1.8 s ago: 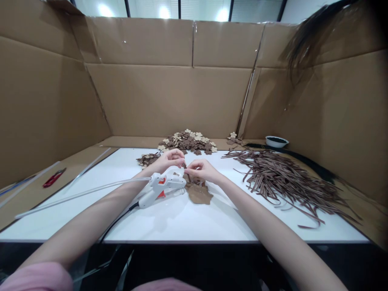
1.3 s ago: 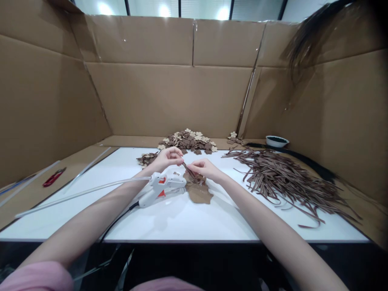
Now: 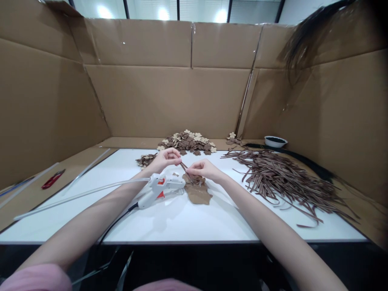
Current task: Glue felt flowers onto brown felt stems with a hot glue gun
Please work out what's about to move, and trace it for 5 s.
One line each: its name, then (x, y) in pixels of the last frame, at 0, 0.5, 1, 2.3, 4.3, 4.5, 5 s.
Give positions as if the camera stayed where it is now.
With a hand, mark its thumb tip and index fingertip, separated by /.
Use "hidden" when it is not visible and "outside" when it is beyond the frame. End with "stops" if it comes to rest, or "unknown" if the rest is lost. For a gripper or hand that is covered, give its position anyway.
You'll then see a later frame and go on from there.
folded brown felt stem: (184, 167) (184, 167) (184, 167) (184, 167) (177, 161) stops
left hand: (182, 161)/(179, 157) (182, 161)/(179, 157) (182, 161)/(180, 156) (181, 160)/(179, 155) (172, 154)/(169, 150) stops

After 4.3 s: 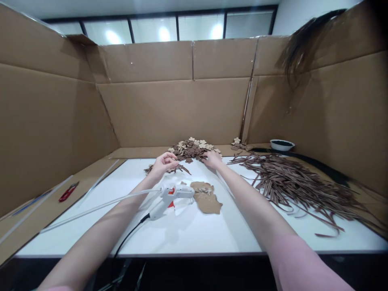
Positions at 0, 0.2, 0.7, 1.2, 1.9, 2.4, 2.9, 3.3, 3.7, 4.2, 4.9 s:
beige felt flower: hidden (201, 158) (197, 159) (186, 163) stops
left hand: (179, 163)/(175, 158) (178, 162)/(175, 158) (180, 163)/(177, 158) (185, 165)/(181, 161) (186, 165)/(182, 161) (186, 164)/(182, 161) (187, 165)/(185, 163) (186, 164)/(186, 163) (186, 164)/(186, 163) stops

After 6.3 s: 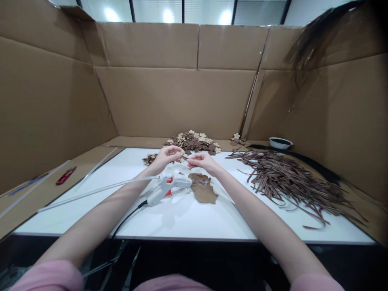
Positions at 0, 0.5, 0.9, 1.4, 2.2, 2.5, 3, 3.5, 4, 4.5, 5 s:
folded brown felt stem: (186, 160) (186, 160) (186, 160) (186, 159) (186, 160) (186, 160) (186, 161) (189, 164) (191, 168) stops
left hand: (183, 154)/(182, 152) (183, 155)/(182, 152) (183, 155)/(182, 151) (182, 156)/(181, 150) (183, 155)/(184, 151) (183, 155)/(184, 151) (183, 156)/(183, 151) (184, 158)/(185, 151) (189, 160)/(189, 152) stops
right hand: (188, 161)/(188, 162) (188, 161)/(189, 162) (188, 161)/(189, 162) (188, 162)/(189, 163) (188, 163)/(190, 162) (188, 164)/(189, 163) (188, 162)/(189, 165) (187, 160)/(188, 156) (185, 166)/(186, 154) (186, 165)/(188, 156) (185, 168)/(187, 158)

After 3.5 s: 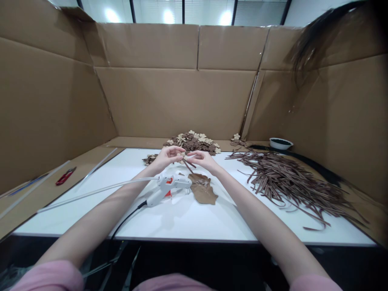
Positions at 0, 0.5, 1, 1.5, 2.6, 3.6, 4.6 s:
white hot glue gun: (169, 186) (169, 186) (169, 186) (169, 186) (169, 186) (168, 184) (177, 160)
folded brown felt stem: (189, 165) (191, 169) (192, 169) (191, 171) (193, 169) (217, 170) (210, 172)
beige felt flower: (182, 154) (188, 157) (189, 157) (187, 159) (190, 158) (217, 157) (211, 161)
left hand: (184, 158)/(185, 151) (189, 160)/(189, 153) (186, 160)/(188, 153) (187, 161)/(187, 154) (188, 159)/(188, 152) (165, 199)/(169, 190) (186, 169)/(186, 167)
right hand: (187, 160)/(188, 157) (185, 166)/(186, 155) (186, 165)/(188, 157) (185, 168)/(187, 158) (187, 166)/(189, 156) (213, 164)/(215, 158) (208, 167)/(208, 161)

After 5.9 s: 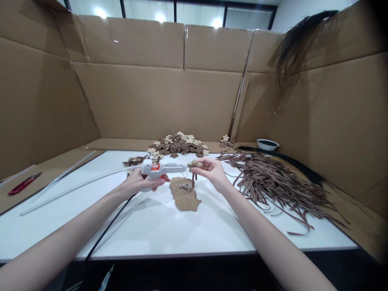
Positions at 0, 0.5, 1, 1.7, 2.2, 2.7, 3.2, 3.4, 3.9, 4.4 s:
white hot glue gun: (158, 170) (158, 171) (157, 172) (156, 172) (155, 172) (150, 167) (138, 186) (141, 190) (143, 191) (141, 194)
folded brown felt stem: (194, 178) (194, 178) (193, 179) (194, 179) (194, 179) (198, 178) (206, 179) (206, 180) stops
left hand: (165, 180)/(166, 180) (165, 181)/(164, 182) (165, 181)/(161, 182) (165, 182)/(160, 183) (165, 181)/(162, 183) (159, 178)/(160, 179) (148, 194)/(145, 194) (149, 198)/(148, 194) (139, 203)/(145, 196) (166, 182)/(168, 180)
right hand: (192, 171)/(193, 163) (192, 172)/(193, 163) (192, 172)/(193, 164) (192, 172)/(193, 163) (193, 172)/(193, 163) (196, 171)/(195, 162) (200, 172)/(201, 168) (199, 173)/(202, 170) stops

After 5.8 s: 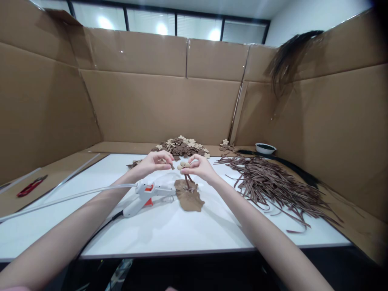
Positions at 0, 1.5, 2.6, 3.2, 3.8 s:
folded brown felt stem: (188, 179) (185, 183) (181, 177) stops
beige felt flower: (184, 166) (182, 171) (178, 170) stops
left hand: (171, 167)/(171, 165) (180, 176)/(180, 172) (179, 171)/(177, 164) (177, 171)/(175, 165) (176, 170)/(174, 165)
right hand: (181, 173)/(189, 165) (179, 178)/(187, 169) (180, 182)/(186, 173) stops

